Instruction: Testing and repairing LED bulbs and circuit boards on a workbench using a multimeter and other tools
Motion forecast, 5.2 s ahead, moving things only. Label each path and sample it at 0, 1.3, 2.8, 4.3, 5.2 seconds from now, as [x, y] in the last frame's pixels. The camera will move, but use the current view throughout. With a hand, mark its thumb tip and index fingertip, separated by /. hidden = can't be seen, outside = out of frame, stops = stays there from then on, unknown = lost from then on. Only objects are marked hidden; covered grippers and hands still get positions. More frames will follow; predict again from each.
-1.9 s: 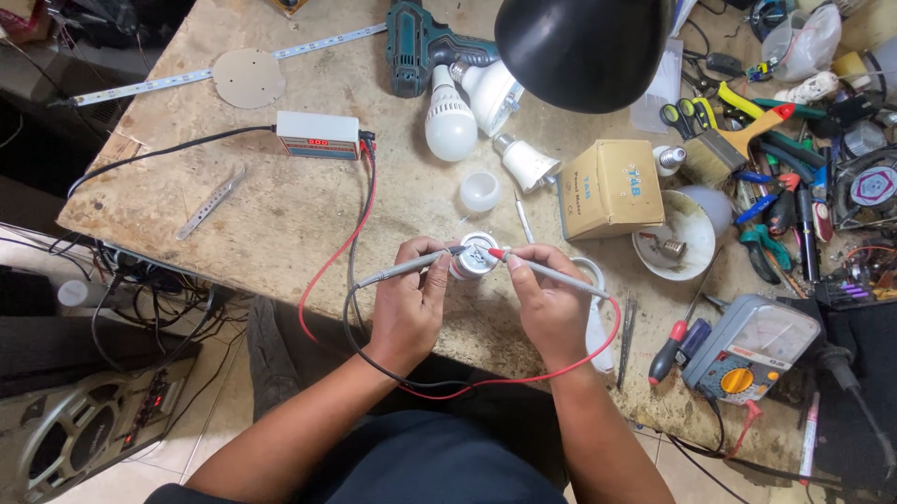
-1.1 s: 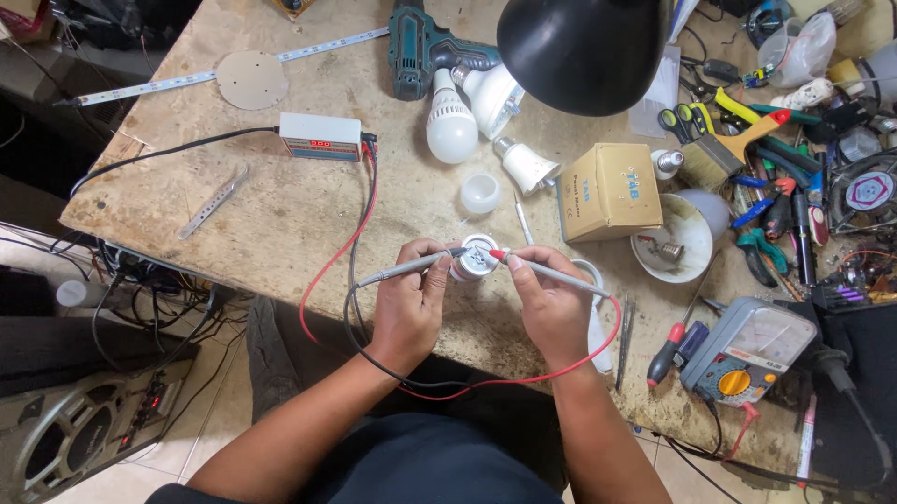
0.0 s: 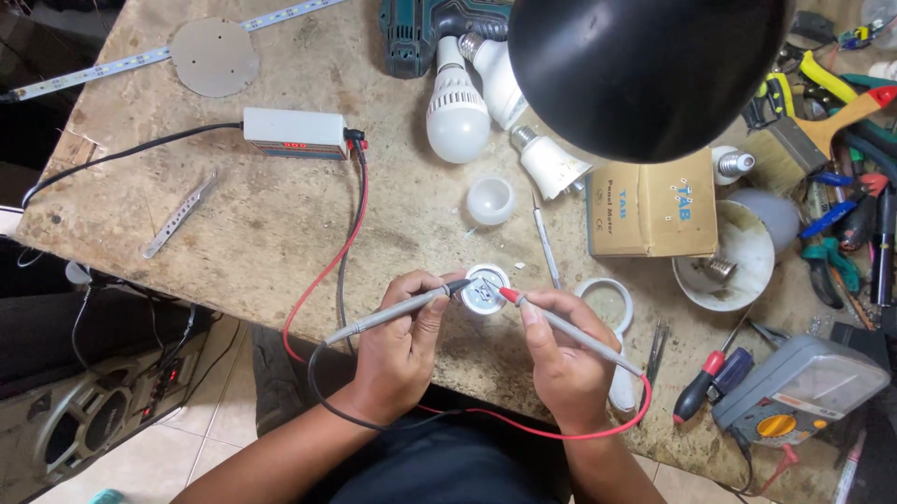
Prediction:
grey test probe with black tip and lead: [398, 309] [394, 312] [393, 314] [399, 311] [379, 311]
grey test probe with red tip and lead: [570, 330] [570, 317] [571, 315] [566, 323] [540, 352]
left hand: [440, 301]/[445, 288] [435, 298]/[436, 288] [429, 303]/[432, 291] [439, 298]/[442, 289] [415, 290]/[413, 278]
right hand: [529, 308]/[528, 301] [522, 294]/[524, 289] [527, 292]/[528, 287] [520, 298]/[521, 296] [529, 332]/[526, 318]

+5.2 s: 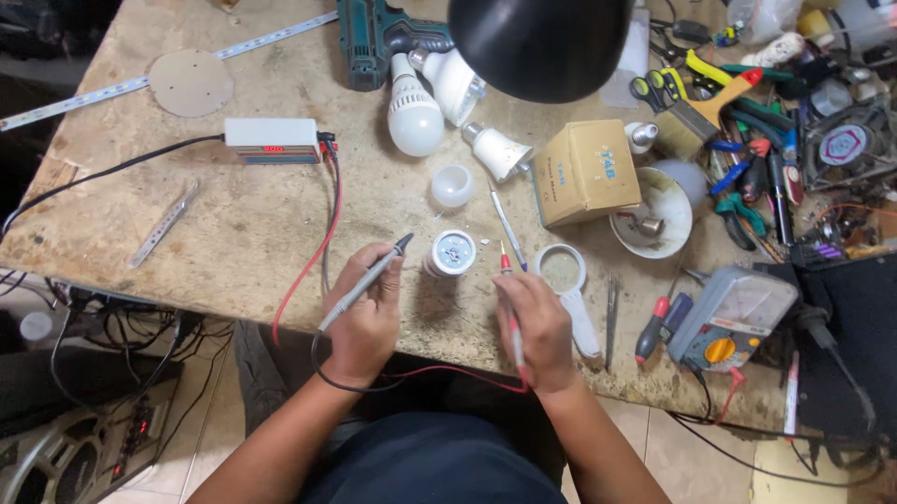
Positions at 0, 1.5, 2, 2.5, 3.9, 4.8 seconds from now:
grey test probe with black tip and lead: [364, 283] [374, 274] [376, 266] stops
white marker with red end: [792, 393] [786, 405] [693, 392] [518, 368] [513, 279] [520, 318]
translucent pink marker cap: [795, 365] [789, 379] [674, 378] [464, 377] [418, 270] [424, 287]
left hand: [395, 258]/[392, 248] [376, 272]/[393, 240] [394, 272]/[402, 245] [455, 389]/[450, 391] [462, 281]/[421, 276] [446, 282]/[413, 295]
right hand: [500, 292]/[495, 279] [790, 440]/[794, 450] unknown

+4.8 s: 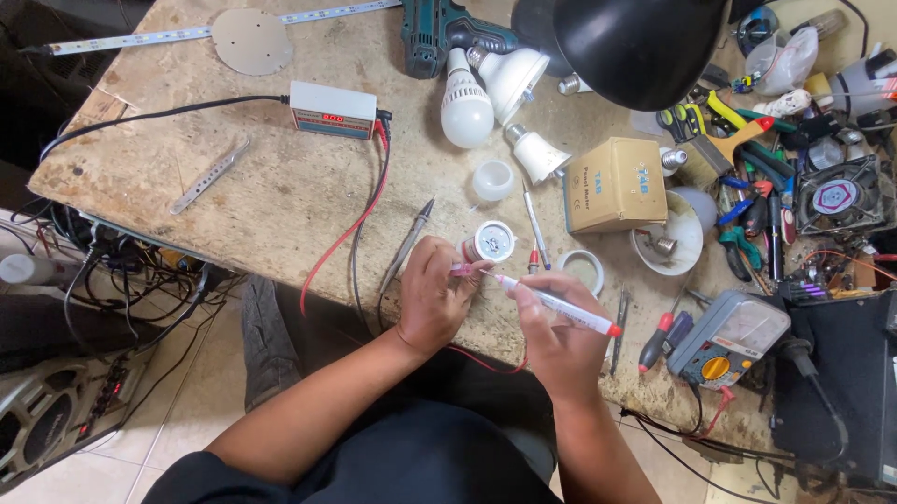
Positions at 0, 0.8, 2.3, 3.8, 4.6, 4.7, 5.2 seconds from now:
grey test probe with black tip and lead: [405, 248] [405, 248] [424, 248] stops
grey test probe with red tip and lead: [534, 273] [534, 273] [578, 288] [551, 294] stops
white marker with red end: [561, 305] [486, 262] [427, 176] stops
translucent pink marker cap: [462, 269] [461, 269] [399, 194] stops
left hand: [489, 265]/[454, 274] [477, 275]/[455, 273] [451, 241]/[447, 208] [465, 243]/[466, 234] stops
right hand: [522, 288]/[523, 279] [505, 300]/[514, 290] [565, 274]/[562, 254] [517, 269]/[524, 262] [514, 265]/[518, 259] [513, 265]/[518, 259] [521, 265]/[525, 260]

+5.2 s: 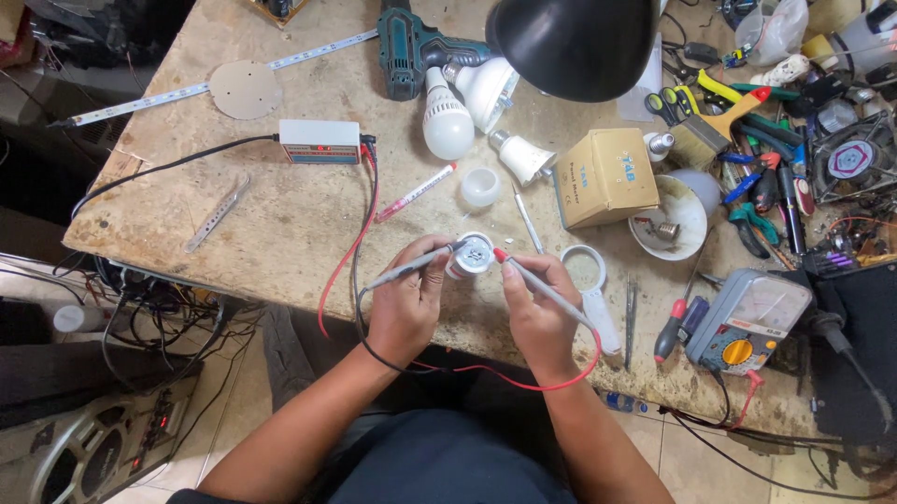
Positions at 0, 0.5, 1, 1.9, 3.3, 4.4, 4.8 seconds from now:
grey test probe with black tip and lead: [413, 263] [428, 286] [455, 280] stops
grey test probe with red tip and lead: [544, 288] [529, 302] [519, 306] stops
opened LED bulb with exposed board: [474, 253] [474, 253] [474, 253] [474, 253] [546, 264] [554, 270] [494, 280]
small white container with red label: [457, 269] [457, 269] [457, 269] [457, 269] [490, 241] [420, 140] [434, 152]
left hand: [447, 252]/[448, 238] [431, 275]/[441, 256] [401, 242]/[401, 223] [477, 267]/[456, 217] [486, 249]/[501, 222] [452, 190]/[455, 140] [486, 302]/[496, 268]
right hand: [511, 266]/[516, 260] [522, 278]/[510, 265] [528, 285]/[520, 275] [544, 306]/[541, 295] [521, 279]/[550, 242] [528, 288]/[597, 240] [509, 318]/[558, 271]

